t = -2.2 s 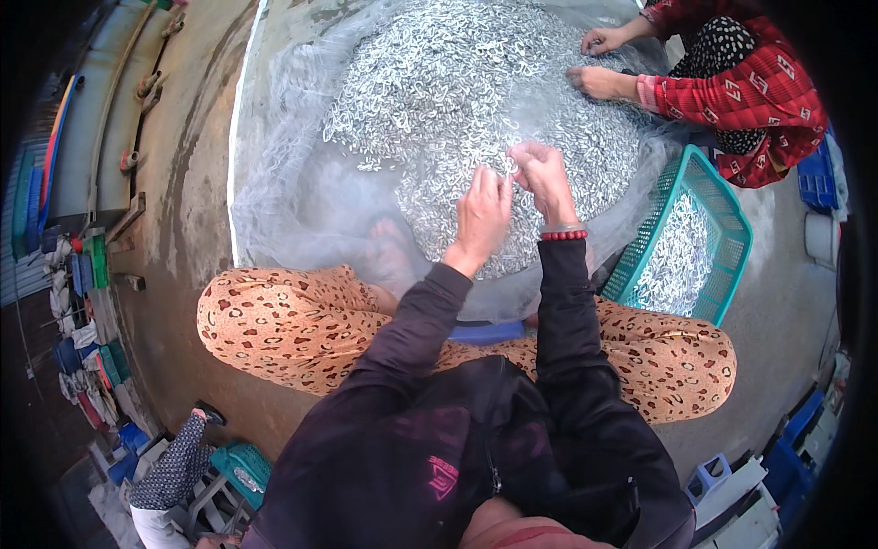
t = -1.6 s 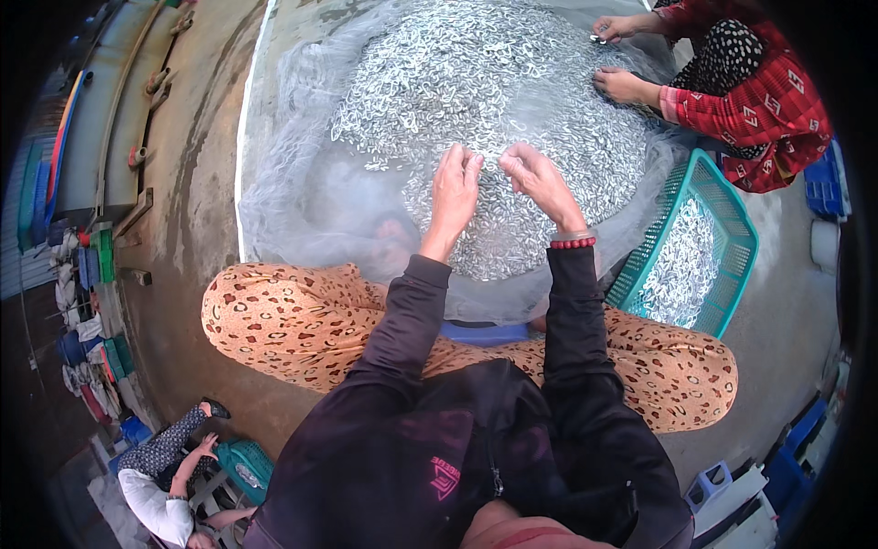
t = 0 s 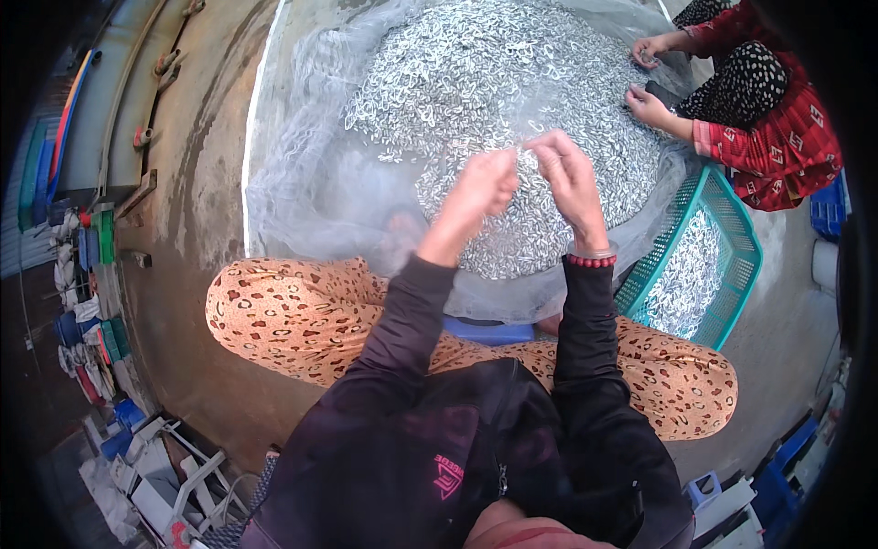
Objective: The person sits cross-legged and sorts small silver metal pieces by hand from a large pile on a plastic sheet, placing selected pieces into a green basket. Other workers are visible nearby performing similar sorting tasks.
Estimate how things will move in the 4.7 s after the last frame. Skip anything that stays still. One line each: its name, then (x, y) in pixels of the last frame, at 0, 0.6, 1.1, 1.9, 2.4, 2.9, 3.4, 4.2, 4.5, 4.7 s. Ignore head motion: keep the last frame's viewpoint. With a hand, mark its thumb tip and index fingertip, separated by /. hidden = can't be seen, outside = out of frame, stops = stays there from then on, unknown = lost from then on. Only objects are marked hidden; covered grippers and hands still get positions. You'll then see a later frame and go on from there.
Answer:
small silver piece: (520, 147) (513, 146) (511, 156) (537, 171) (517, 162) (532, 126) hidden hidden hidden hidden
left hand: (510, 151)/(502, 176) (510, 149)/(498, 147) (508, 142)/(495, 147) (542, 135)/(521, 148) (521, 138)/(503, 146) (518, 118)/(528, 129) (523, 131)/(525, 157) (547, 158)/(533, 159) (538, 191)/(525, 190) (510, 192)/(501, 189)
right hand: (535, 152)/(526, 153) (525, 147)/(517, 151) (520, 154)/(512, 155) (546, 166)/(535, 161) (526, 170)/(519, 166) (534, 138)/(538, 124) (551, 133)/(543, 137) (558, 131)/(553, 146) (554, 150)/(550, 166) (531, 147)/(528, 164)

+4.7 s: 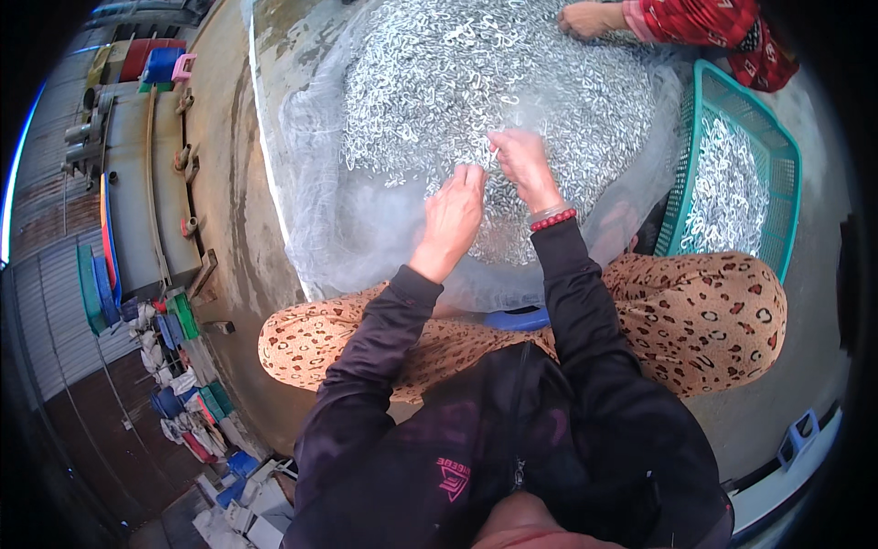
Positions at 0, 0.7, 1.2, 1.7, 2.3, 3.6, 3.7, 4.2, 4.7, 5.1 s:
handful of small silver pieces: hidden hidden (436, 184) (460, 164) (450, 163) (474, 153) (470, 158) (447, 187) (459, 173) hidden
left hand: (484, 182)/(476, 182) (480, 166)/(471, 163) (432, 173)/(436, 159) (479, 162)/(472, 160) (433, 133)/(453, 142) (478, 132)/(484, 141) (494, 151)/(482, 156) (454, 172)/(448, 175) (475, 169)/(465, 173) (480, 183)/(467, 187)
right hand: (491, 131)/(495, 148) (486, 146)/(483, 148) (570, 131)/(569, 141) (548, 164)/(559, 163) (541, 170)/(551, 163) (570, 140)/(582, 149) (569, 144)/(581, 148) (558, 129)/(565, 143) (519, 157)/(523, 149) (516, 149)/(525, 158)

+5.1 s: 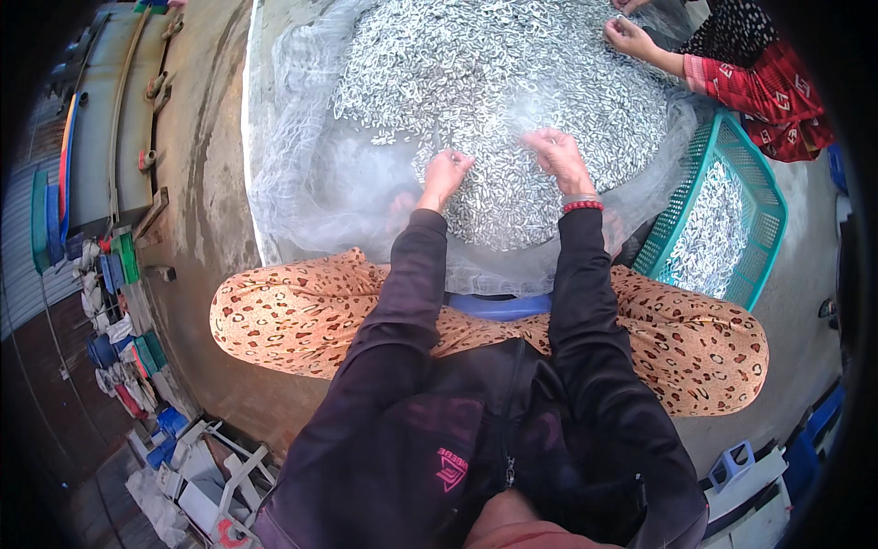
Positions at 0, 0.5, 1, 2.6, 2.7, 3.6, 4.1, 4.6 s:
left hand: (475, 161)/(459, 162) (488, 142)/(485, 147) (517, 238)/(506, 231) (503, 108)/(508, 117) (497, 102)/(503, 110) (482, 83)/(486, 99) (501, 119)/(487, 132) (497, 141)/(504, 113)
right hand: (527, 136)/(533, 148) (553, 120)/(557, 141) (594, 138)/(583, 134) (538, 233)/(533, 223) (536, 232)/(531, 223) (523, 232)/(532, 222) (523, 231)/(523, 220) (533, 238)/(535, 239)

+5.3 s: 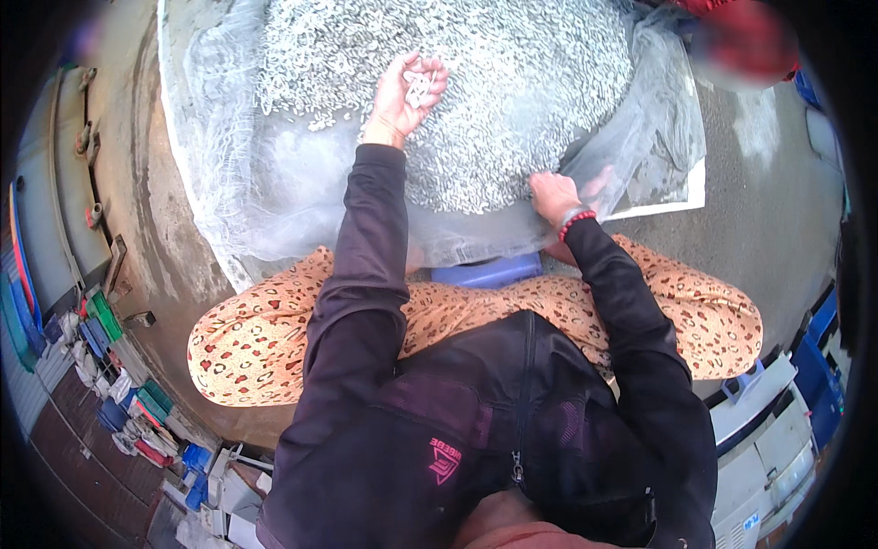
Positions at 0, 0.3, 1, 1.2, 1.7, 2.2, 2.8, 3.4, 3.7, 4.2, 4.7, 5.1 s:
handful of small silver pieces: (417, 88) hidden hidden hidden (399, 76) hidden hidden hidden (453, 79) (404, 80) (486, 56) hidden
handful of small silver pieces: hidden hidden hidden hidden (536, 97) (569, 70) (534, 79) (501, 88) (503, 76) (548, 68) hidden hidden
left hand: (416, 58)/(436, 65) (476, 87)/(467, 80) (437, 76)/(421, 77) (447, 83)/(434, 83) (401, 54)/(417, 58) (447, 86)/(434, 88) (465, 69)/(464, 73) (490, 72)/(480, 81) (463, 50)/(469, 57) (382, 44)/(402, 61) (507, 37)/(506, 42) (497, 63)/(482, 60)
right hand: (538, 190)/(539, 191) (521, 168)/(518, 174) (505, 112)/(527, 110) (501, 111)/(512, 110) (520, 70)/(506, 71) (578, 49)/(552, 49) (519, 87)/(524, 92) (492, 63)/(486, 65) (502, 55)/(500, 55) (559, 44)/(547, 44) (519, 82)/(526, 83) (514, 79)/(513, 90)

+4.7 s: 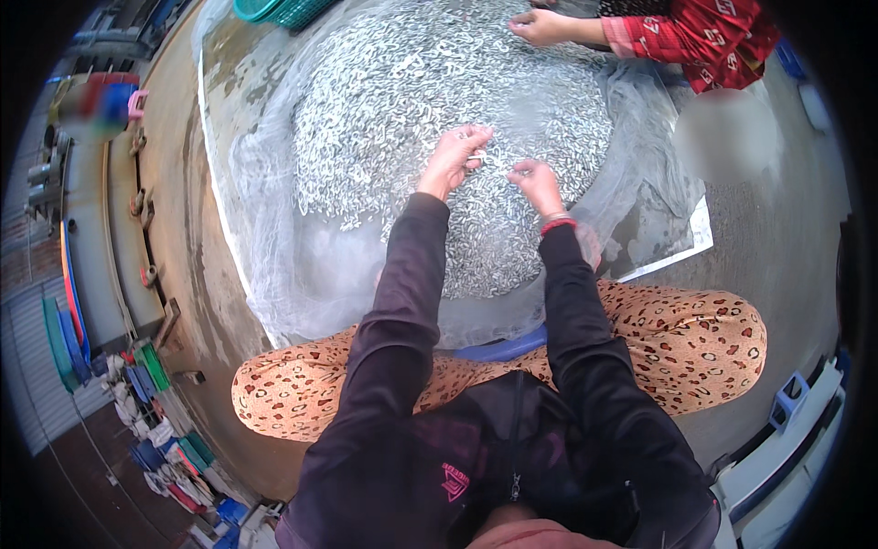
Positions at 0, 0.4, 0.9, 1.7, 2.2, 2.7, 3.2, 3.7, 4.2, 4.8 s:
handful of small silver pieces: hidden hidden hidden (535, 176) (545, 184) (572, 164) (552, 160) (568, 164) (553, 177) (560, 177)
left hand: (487, 133)/(489, 137) (488, 156)/(477, 154) (481, 161)/(469, 159) (552, 167)/(552, 149) (488, 170)/(492, 165) (453, 163)/(448, 163) (452, 164)/(451, 178) (456, 186)/(446, 180) (519, 151)/(510, 133) (469, 194)/(476, 165)
right hand: (509, 170)/(517, 168) (507, 167)/(509, 177) (528, 160)/(521, 173) (557, 142)/(539, 137) (553, 160)/(537, 149) (577, 144)/(560, 124) (565, 130)/(553, 139) (586, 140)/(559, 126) (561, 149)/(547, 151) (557, 145)/(548, 148)

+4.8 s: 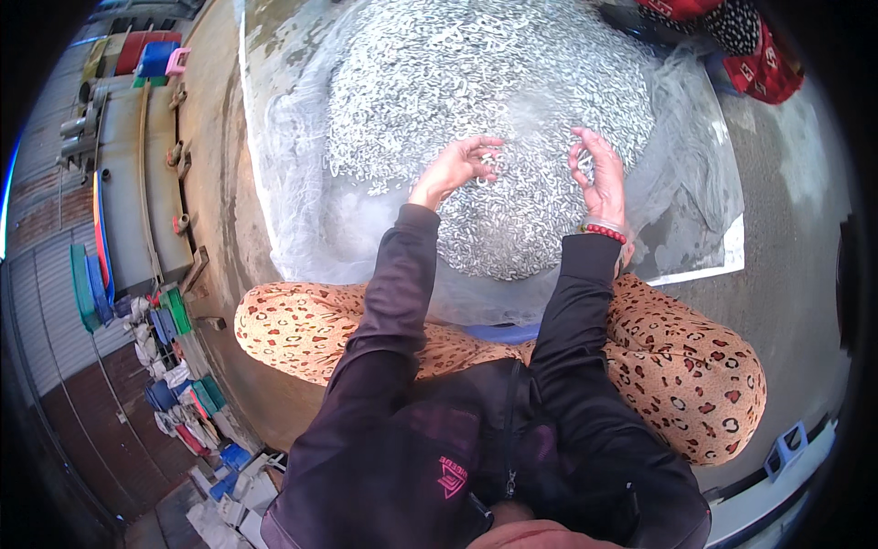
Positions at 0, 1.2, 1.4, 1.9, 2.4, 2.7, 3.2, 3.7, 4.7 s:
handful of small silver pieces: (587, 166) (593, 165) (594, 157) (561, 177) (584, 165) (585, 161) (591, 161) (581, 172) hidden
left hand: (492, 172)/(503, 144) (498, 151)/(504, 140) (508, 157)/(504, 150) (560, 172)/(560, 154) (479, 151)/(460, 138) (531, 161)/(525, 146) (487, 170)/(479, 166) (490, 176)/(493, 164) (458, 157)/(462, 147)
right hand: (587, 133)/(578, 135) (605, 138)/(593, 133) (610, 134)/(593, 121) (574, 134)/(544, 133) (596, 132)/(580, 124) (598, 131)/(579, 121) (602, 128)/(578, 124) (579, 134)/(570, 145) (558, 164)/(565, 163)

